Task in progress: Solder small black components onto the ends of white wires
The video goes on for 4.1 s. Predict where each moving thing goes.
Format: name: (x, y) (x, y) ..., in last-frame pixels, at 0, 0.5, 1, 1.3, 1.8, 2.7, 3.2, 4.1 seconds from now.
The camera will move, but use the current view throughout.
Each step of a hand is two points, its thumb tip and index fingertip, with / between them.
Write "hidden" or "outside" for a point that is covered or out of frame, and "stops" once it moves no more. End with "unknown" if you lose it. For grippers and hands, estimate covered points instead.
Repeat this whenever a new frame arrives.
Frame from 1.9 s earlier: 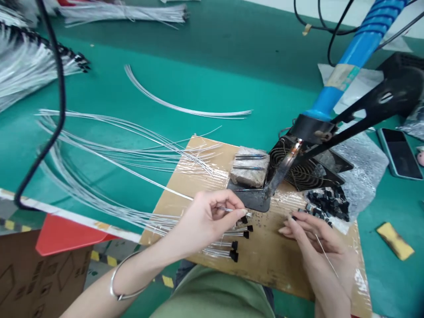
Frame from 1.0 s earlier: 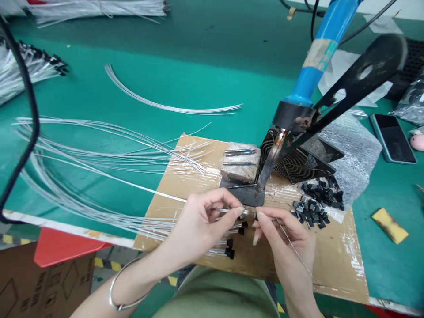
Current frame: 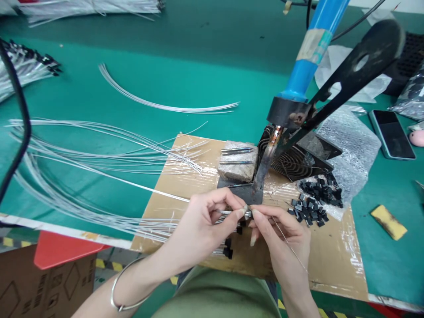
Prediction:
small black component: (250, 215) (253, 208) (255, 201) (253, 198) stops
thin solder wire: (289, 246) (285, 240) (282, 241) (282, 243) (282, 241) (285, 244) (283, 244) (282, 245)
left hand: (250, 212)/(243, 219) (248, 206)/(243, 213) (248, 201)/(244, 208) (246, 197)/(243, 202) stops
right hand: (253, 210)/(250, 211) (281, 215)/(277, 198) (265, 213)/(264, 227) (264, 210)/(266, 225) (264, 208)/(266, 223) (262, 209)/(265, 224) (264, 209)/(264, 223) (262, 209)/(262, 223)

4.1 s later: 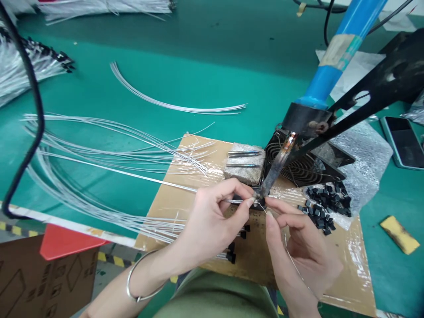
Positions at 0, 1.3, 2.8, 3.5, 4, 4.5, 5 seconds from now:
small black component: (261, 202) (261, 203) (261, 204) (260, 204) (261, 205) (252, 206) hidden
thin solder wire: (290, 254) (286, 260) (276, 249) (275, 248) (276, 249) (314, 243) (343, 245)
left hand: (250, 201)/(252, 206) (251, 200)/(254, 207) (250, 201)/(254, 210) (251, 201)/(253, 208) (250, 202)/(253, 209) (235, 205)/(240, 212) (211, 205)/(217, 207)
right hand: (269, 215)/(269, 230) (265, 218)/(266, 227) (263, 213)/(263, 222) (265, 211)/(263, 222) (264, 211)/(261, 219) (324, 226)/(305, 222) (362, 237)/(321, 223)

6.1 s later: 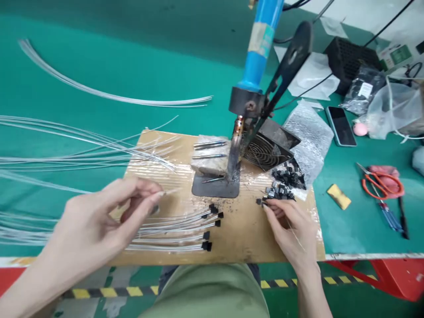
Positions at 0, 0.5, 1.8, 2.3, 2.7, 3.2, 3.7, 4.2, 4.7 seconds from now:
thin solder wire: (295, 237) hidden (268, 233) (266, 233) (260, 230) (260, 230) (254, 212) (259, 229) (261, 223)
white wire: (46, 184) (114, 190) (58, 182) (61, 183) (69, 183) (71, 182) (75, 181) (78, 178) (80, 176)
small black component: (264, 201) (264, 201) (235, 206) (231, 206) (223, 207) (224, 207) (227, 198) (229, 192) (228, 187)
left hand: (156, 194)/(154, 197) (199, 213)/(189, 216) (210, 205)/(208, 212) (213, 204)/(207, 211) (219, 206)/(214, 214) (220, 205)/(215, 212) (221, 196)/(215, 204) (221, 191)/(217, 198) (219, 186)/(217, 193)
right hand: (267, 205)/(265, 202) (268, 206)/(266, 205) (238, 207)/(234, 209) (235, 203)/(231, 203) (226, 205)/(222, 204) (228, 202)/(223, 204) (258, 203)/(251, 209) (243, 206)/(244, 220) (243, 199)/(244, 214)

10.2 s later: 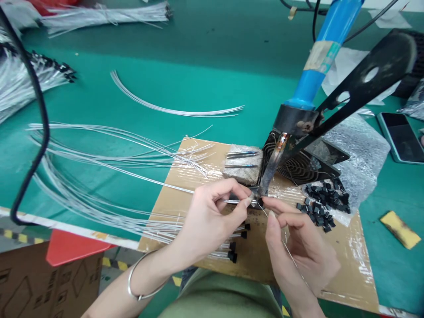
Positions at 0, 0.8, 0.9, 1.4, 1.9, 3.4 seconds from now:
thin solder wire: hidden hidden hidden (285, 254) (283, 254) (298, 246)
white wire: (141, 178) (141, 177) (140, 178) (140, 178) (139, 178) (139, 189)
small black component: (260, 201) (260, 202) (260, 202) (260, 203) (260, 203) (252, 214)
left hand: (249, 200)/(250, 207) (250, 200)/(250, 207) (250, 201)/(250, 208) (249, 201)/(250, 208) (250, 202)/(251, 209) (236, 211)/(241, 220)

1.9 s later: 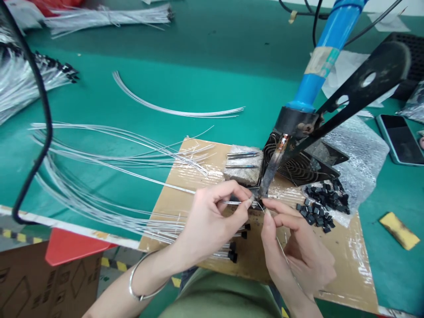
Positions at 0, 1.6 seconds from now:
thin solder wire: (284, 254) (298, 246)
white wire: (142, 178) (141, 188)
small black component: (260, 203) (253, 215)
left hand: (250, 202)/(251, 209) (237, 212)/(241, 220)
right hand: (264, 218)/(266, 224) (280, 216)/(282, 229)

